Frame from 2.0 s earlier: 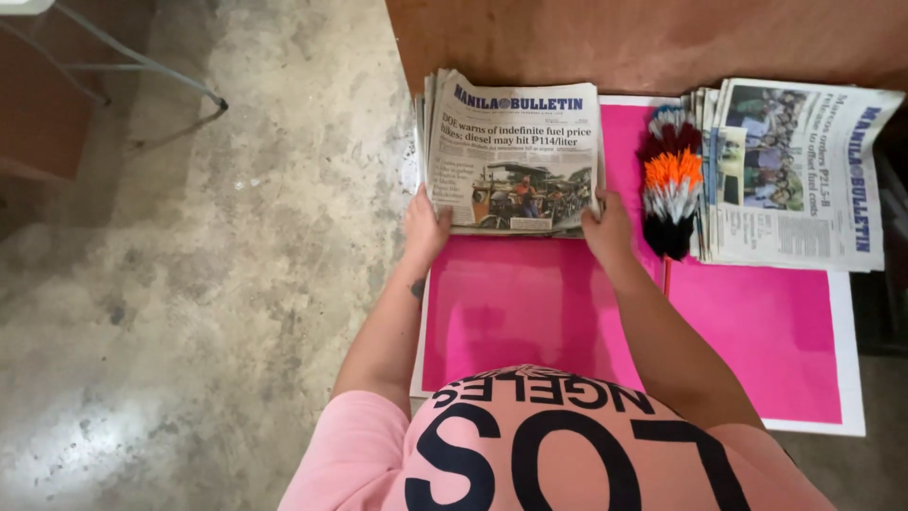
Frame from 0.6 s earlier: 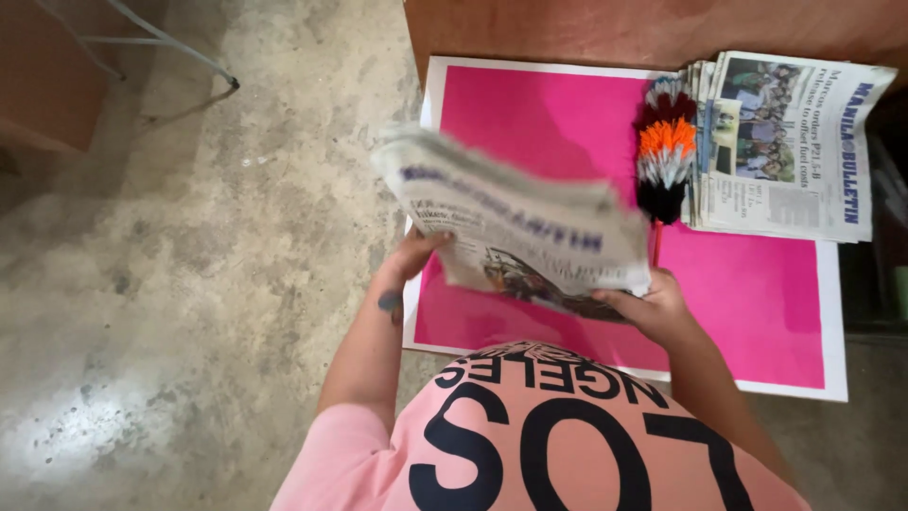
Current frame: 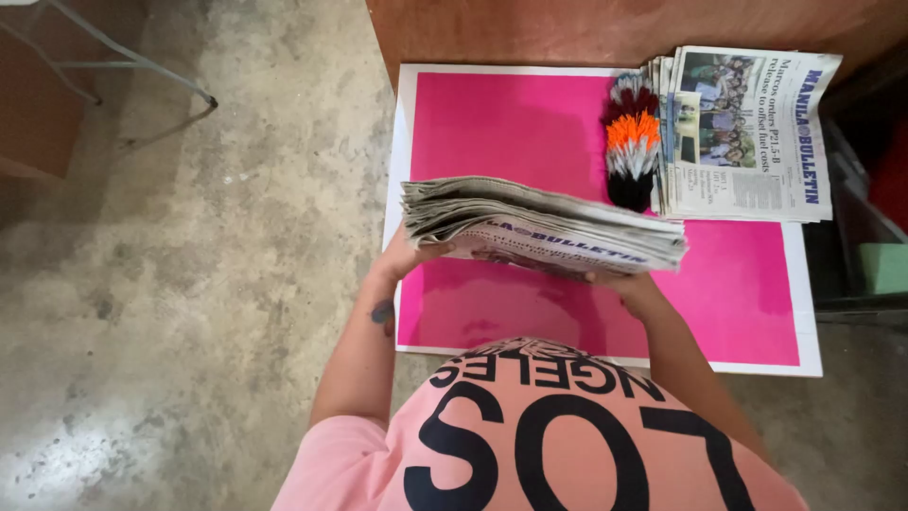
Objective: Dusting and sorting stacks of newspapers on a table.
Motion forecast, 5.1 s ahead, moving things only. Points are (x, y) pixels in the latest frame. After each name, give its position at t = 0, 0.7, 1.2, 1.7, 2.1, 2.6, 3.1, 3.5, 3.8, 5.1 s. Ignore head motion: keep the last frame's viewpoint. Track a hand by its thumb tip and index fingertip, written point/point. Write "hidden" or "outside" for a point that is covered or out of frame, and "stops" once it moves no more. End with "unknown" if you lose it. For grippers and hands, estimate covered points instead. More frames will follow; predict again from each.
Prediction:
stack of newspapers with fuel price headline: (539, 231) (542, 252) (541, 240) (512, 213) (498, 133) (497, 105) (500, 96) stops
multicolored feather duster: (631, 142) (631, 142) (631, 142) (631, 142) (631, 142) (631, 142) (631, 142) (638, 132) (700, 111) (543, 92)
newspaper with group photo and 'Marcos orders' headline: (749, 133) (749, 133) (749, 133) (749, 133) (749, 133) (749, 133) (749, 133) (749, 133) (749, 133) (714, 90)
left hand: (456, 250)/(444, 206) (446, 248)/(432, 219) (435, 237)/(427, 218) (435, 221)/(429, 224) (430, 165)/(408, 150) (438, 184)/(432, 143) (443, 175)/(428, 138) (503, 211)/(511, 173) (586, 215)/(604, 178) (647, 150)/(636, 150)
right hand: (593, 282)/(600, 254) (598, 278)/(601, 260) (584, 283)/(588, 268) (577, 238)/(597, 243) (563, 174)/(592, 158) (543, 187)/(550, 152) (544, 182)/(557, 144) (648, 258)/(660, 233) (680, 260)/(695, 233) (674, 178)/(681, 134)

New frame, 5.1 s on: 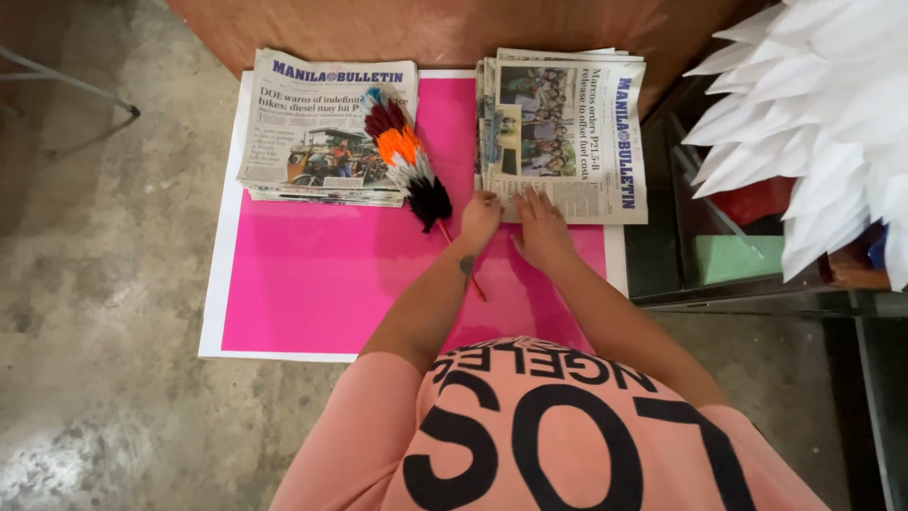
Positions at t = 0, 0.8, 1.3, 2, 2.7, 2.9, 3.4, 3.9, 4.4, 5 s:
multicolored feather duster: (403, 156) (403, 156) (403, 156) (403, 156) (506, 215) (382, 295) (372, 341) (395, 333) (514, 267) (653, 234)
newspaper with group photo and 'Marcos orders' headline: (567, 138) (472, 195) (405, 226) (413, 231) (448, 275) (479, 273) (451, 265) (447, 265) (455, 276) (472, 242)
left hand: (503, 202)/(497, 198) (423, 230)/(418, 220) (351, 324)/(342, 317) (304, 316)/(290, 301) (379, 379)/(371, 342) (388, 364)/(376, 335) (352, 335)/(355, 327) (353, 332)/(342, 327) (384, 358)/(387, 346) (312, 268)/(319, 267)
right hand: (515, 238)/(517, 194) (485, 291)/(500, 260) (461, 282)/(465, 260) (451, 287)/(454, 291) (470, 345)/(499, 318) (453, 395)/(449, 364) (462, 417)/(443, 391) (471, 407)/(456, 379) (550, 365)/(554, 339) (582, 365)/(593, 355)

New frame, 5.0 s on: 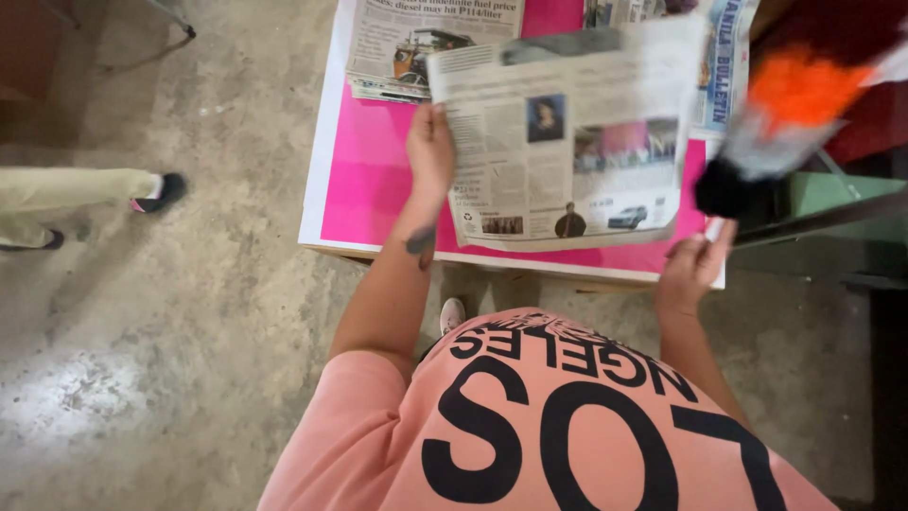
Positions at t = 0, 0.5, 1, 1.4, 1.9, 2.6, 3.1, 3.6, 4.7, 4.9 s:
multicolored feather duster: (794, 102) (586, 162) (615, 200) (616, 200) (658, 179) (540, 176) (440, 208) (472, 86) (658, 207) (689, 200)
newspaper with group photo and 'Marcos orders' headline: (565, 139) (516, 195) (525, 184) (539, 183) (544, 190) (483, 157) (492, 153) (488, 171) (488, 177) (494, 188)
left hand: (442, 114)/(447, 115) (440, 203)/(430, 193) (453, 188)/(446, 169) (446, 205)/(462, 183) (445, 200)/(445, 193) (432, 209)/(416, 201) (447, 219)/(426, 209) (442, 223)/(395, 200) (453, 248)/(467, 233) (464, 225)/(469, 220)
right hand: (695, 237)/(711, 224) (595, 269)/(596, 240) (626, 301)/(634, 279) (632, 300)/(640, 279) (654, 287)/(668, 267) (582, 273)/(578, 246) (545, 246)/(529, 231) (519, 182)/(512, 157) (657, 307)/(668, 288) (664, 306)/(680, 288)

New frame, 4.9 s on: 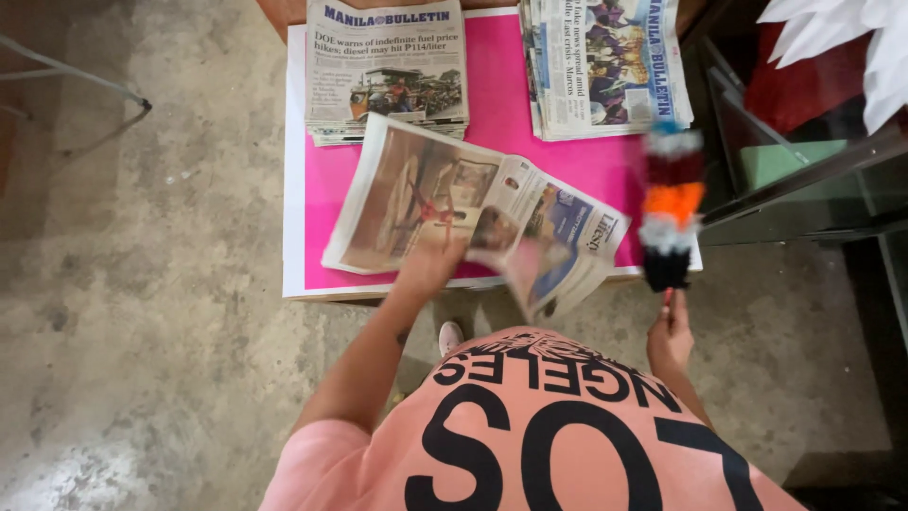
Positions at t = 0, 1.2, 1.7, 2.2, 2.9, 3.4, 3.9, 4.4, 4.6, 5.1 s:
multicolored feather duster: (672, 204) (500, 190) (643, 167) (631, 180) (622, 168) (622, 159) (736, 110) (748, 149) (744, 129) (432, 84)
newspaper with group photo and 'Marcos orders' headline: (480, 216) (508, 204) (515, 166) (505, 165) (507, 154) (512, 156) (528, 148) (531, 146) stops
left hand: (454, 256)/(459, 250) (440, 223)/(432, 210) (439, 154)/(433, 137) (561, 280)/(570, 250) (561, 261)/(556, 262) (547, 239)/(543, 239) (382, 184)/(380, 181) (379, 241)/(374, 243) (405, 226)/(399, 237) (453, 205)/(460, 216)
right hand: (664, 309)/(677, 289) (577, 263)/(569, 236) (652, 265)/(661, 241) (608, 273)/(610, 275) (592, 249)/(591, 266) (588, 227)/(592, 244) (658, 208)/(666, 211) (685, 236)/(700, 236) (675, 237)/(697, 230) (473, 220)/(491, 211)

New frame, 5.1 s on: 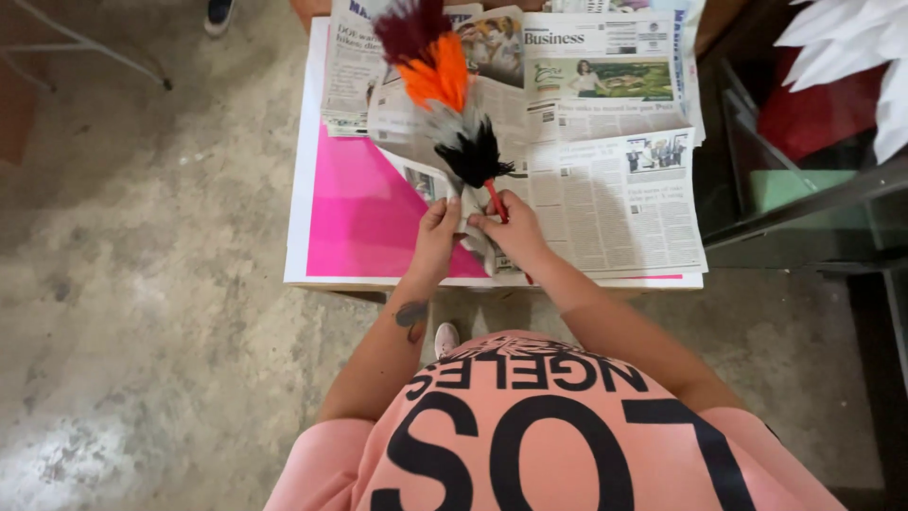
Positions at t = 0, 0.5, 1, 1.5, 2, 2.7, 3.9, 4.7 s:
multicolored feather duster: (438, 82) (771, 99) (752, 184) (473, 202) (429, 142) (564, 97) (595, 262) (682, 221)
newspaper with group photo and 'Marcos orders' headline: (536, 145) (547, 159) (536, 163) (506, 163) (504, 173) (509, 169) (486, 167) (490, 170)
left hand: (451, 202)/(458, 213) (402, 239)/(401, 245) (387, 257)/(382, 261) (362, 246)/(353, 254) (344, 243)/(347, 241) (370, 147)/(364, 126) (471, 247)/(477, 216) (563, 299)/(566, 295)
right hand: (470, 218)/(488, 211) (665, 209)/(667, 216) (689, 276)/(701, 279) (569, 255)/(560, 243) (500, 218)/(496, 211) (561, 192)/(563, 172) (611, 368)/(612, 342) (631, 305)/(644, 304)

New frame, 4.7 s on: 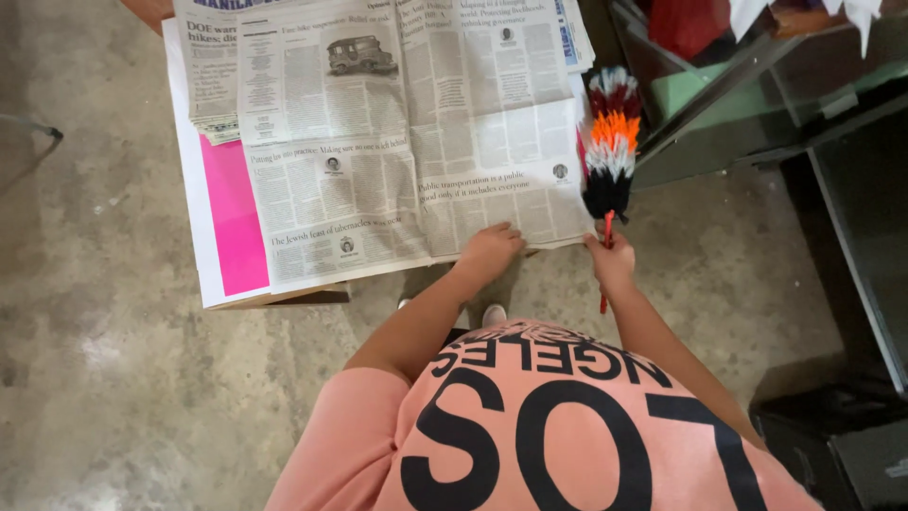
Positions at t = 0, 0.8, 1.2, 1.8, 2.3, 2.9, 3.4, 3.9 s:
multicolored feather duster: (611, 139) (593, 112) (388, 210) (389, 127) (366, 93) (556, 120) (539, 175) (579, 173)
newspaper with group photo and 'Marcos orders' headline: (411, 135) (408, 145) (390, 148) (387, 165) (389, 175) (394, 170) (393, 161) (385, 157)
left hand: (517, 245)/(519, 241) (464, 209)/(460, 205) (302, 246)/(303, 248) (260, 270)/(234, 252) (271, 266)/(225, 249) (406, 268)/(401, 225) (407, 239)/(401, 210) (464, 264)/(463, 233)
right hand: (584, 234)/(596, 229) (593, 225)/(591, 216) (489, 259)/(484, 249) (448, 212)/(447, 203) (435, 178)/(432, 156) (561, 217)/(565, 204) (580, 268)/(581, 256) (611, 272)/(615, 259)

